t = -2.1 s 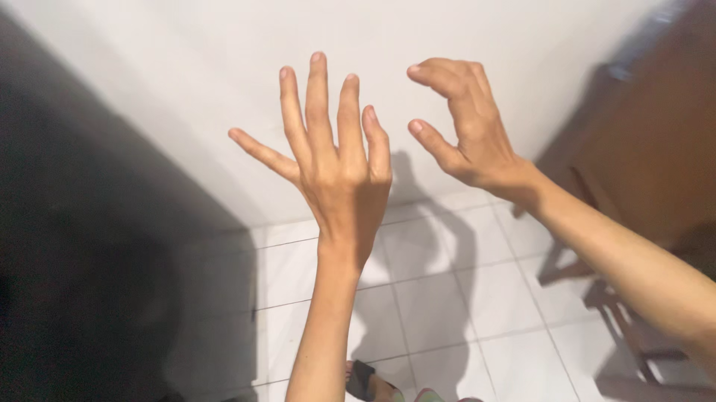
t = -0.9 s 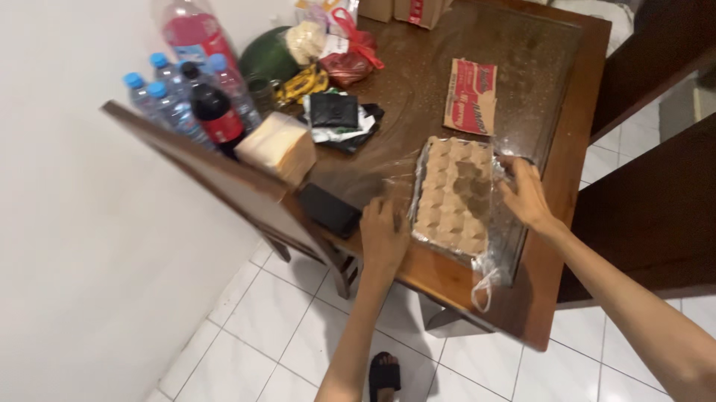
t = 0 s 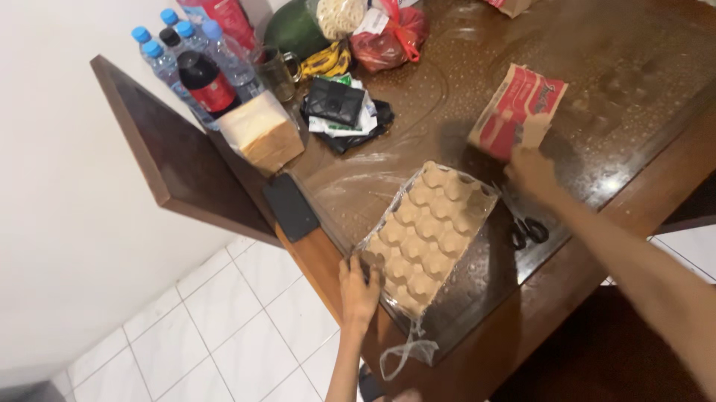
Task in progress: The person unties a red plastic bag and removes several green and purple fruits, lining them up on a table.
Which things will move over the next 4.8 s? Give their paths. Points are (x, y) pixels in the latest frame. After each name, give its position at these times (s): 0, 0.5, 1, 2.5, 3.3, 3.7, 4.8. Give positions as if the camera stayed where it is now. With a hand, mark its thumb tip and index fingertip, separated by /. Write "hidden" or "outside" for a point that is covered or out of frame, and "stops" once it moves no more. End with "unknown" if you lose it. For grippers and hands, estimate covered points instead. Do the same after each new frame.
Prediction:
egg tray in clear plastic wrap: (427, 236) (415, 254) (439, 241) (572, 70) outside outside outside
cardboard sheet with red printed side: (518, 113) (529, 106) (429, 229) (574, 48) outside outside outside
strip of clear plastic wrap: (407, 352) (407, 352) (407, 352) (507, 238) hidden hidden hidden
left hand: (374, 267)/(358, 251) (377, 246)/(373, 236) (398, 273)/(359, 270) (500, 200)/(490, 195) outside outside outside
right hand: (509, 168)/(516, 156) (648, 26)/(637, 52) (485, 168)/(488, 167) (682, 26)/(630, 30) outside outside outside

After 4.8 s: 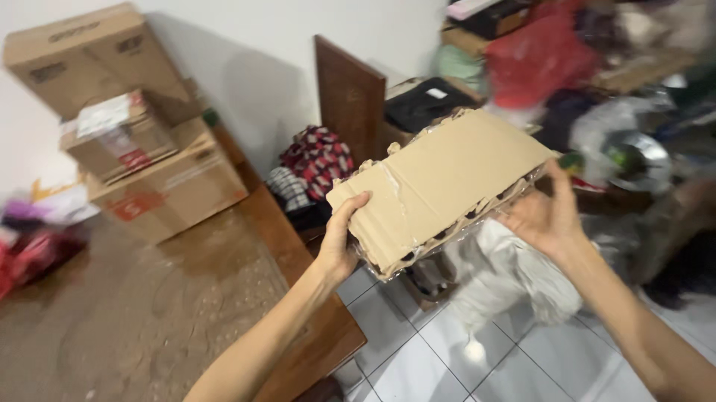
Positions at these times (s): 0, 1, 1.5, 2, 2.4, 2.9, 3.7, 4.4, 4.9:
egg tray in clear plastic wrap: (445, 203) (108, 373) outside (76, 362) (51, 327) (64, 315) (33, 331) (40, 329) (50, 331)
cardboard sheet with red printed side: (440, 183) outside outside outside outside outside outside outside outside
left hand: (361, 196)/(372, 194) outside outside outside outside outside outside outside outside
right hand: (553, 157)/(504, 169) (177, 289)/(182, 296) (90, 345)/(102, 350) (98, 327)/(113, 329) (65, 310)/(80, 305) (91, 296)/(100, 294) (18, 317)/(38, 296) (13, 313)/(27, 298) (8, 290)/(26, 264)

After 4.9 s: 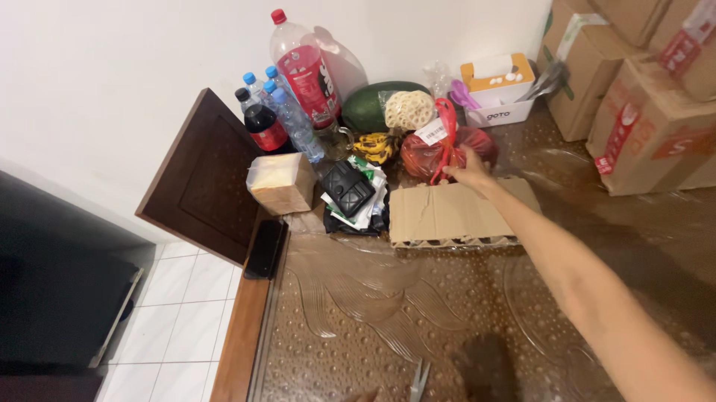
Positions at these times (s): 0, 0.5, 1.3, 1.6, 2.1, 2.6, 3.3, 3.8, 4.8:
egg tray in clear plastic wrap: (459, 226) (459, 226) (459, 226) (459, 226) (459, 226) (459, 226) (459, 226) (466, 230) (464, 179)
cardboard sheet with red printed side: (459, 211) (459, 211) (459, 211) (459, 211) (459, 211) (459, 211) (459, 211) (465, 225) (461, 171)
red plastic bag of fruit: (447, 151) (452, 156) (507, 125) (497, 235) (501, 334) (509, 337) (506, 332) (518, 334) (518, 334)
right hand: (444, 171)/(456, 147) (444, 162)/(451, 162) (535, 106)/(536, 110) (542, 220)/(539, 211) (535, 327)/(534, 325) (572, 375)/(582, 339) (542, 271)/(540, 267) (518, 226)/(522, 225) (512, 195)/(520, 183)

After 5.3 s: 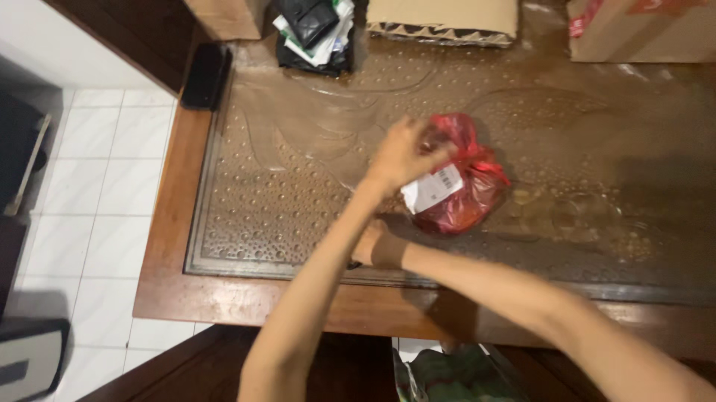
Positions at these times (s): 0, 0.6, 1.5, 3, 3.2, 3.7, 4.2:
black-handled scissors: (356, 261) (456, 274) (523, 200) (406, 141) (408, 141) (445, 133) (460, 157)
red plastic bag of fruit: (453, 176) (446, 176) (396, 188) (395, 209) (394, 208) (403, 207) (389, 221)
left hand: (449, 150)/(434, 125) (465, 170)/(459, 153) (352, 195)/(352, 176) (393, 176)/(392, 171) (389, 181)/(395, 173) (400, 176)/(398, 171) (389, 200)/(386, 197)
right hand: (343, 242)/(342, 234) (464, 290)/(451, 272) (533, 213)/(542, 201) (406, 167)/(410, 140) (406, 171)/(406, 140) (439, 161)/(451, 140) (442, 173)/(440, 157)

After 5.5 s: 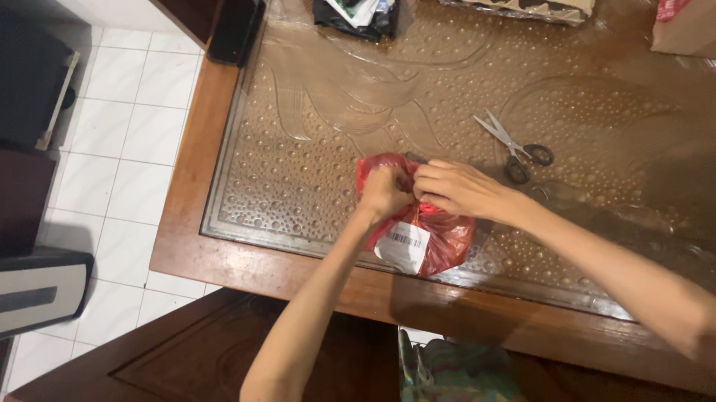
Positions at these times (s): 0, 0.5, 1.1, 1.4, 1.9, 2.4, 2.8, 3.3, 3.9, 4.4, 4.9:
red plastic bag of fruit: (417, 218) (415, 213) (416, 212) (419, 211) (417, 213) (419, 213) (433, 205) stops
left hand: (414, 198)/(408, 188) (403, 180)/(403, 177) (418, 194)/(422, 188) (415, 191)/(420, 182) (415, 193)/(419, 183) (419, 197)/(419, 191) (433, 188)/(431, 187) (439, 186)/(436, 186) (435, 188)/(426, 185) (442, 185)/(433, 185) (435, 182)/(433, 184)
right hand: (424, 203)/(424, 196) (435, 204)/(429, 195) (431, 201)/(435, 189) (423, 200)/(427, 204) (429, 206)/(427, 212) (437, 195)/(434, 197) (442, 184)/(445, 186) (449, 189)/(449, 191) (460, 192)/(457, 201) (451, 192)/(455, 196) (446, 186)/(452, 194)

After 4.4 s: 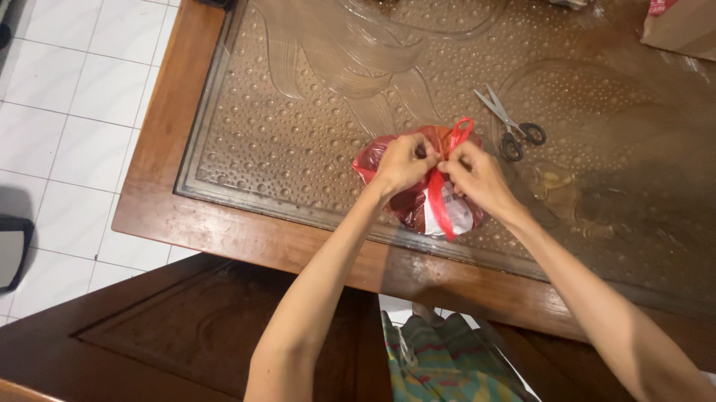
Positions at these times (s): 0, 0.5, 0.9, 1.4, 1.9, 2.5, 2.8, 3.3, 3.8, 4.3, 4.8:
left hand: (435, 158)/(426, 157) (429, 154)/(426, 156) (429, 152)/(426, 153) (437, 155)/(429, 159) (425, 149)/(423, 156) (442, 151)/(437, 148) (434, 152)/(430, 157) (423, 142)/(420, 149) (439, 139)/(436, 128) (431, 174)/(420, 186) (421, 165)/(413, 172)
right hand: (446, 165)/(449, 170) (440, 159)/(445, 167) (456, 160)/(454, 171) (453, 144)/(452, 150) (443, 149)/(444, 158) (451, 149)/(454, 160) (438, 145)/(451, 148) (467, 144)/(465, 153) (450, 136)/(449, 144) (444, 174)/(447, 176) (434, 173)/(438, 174)

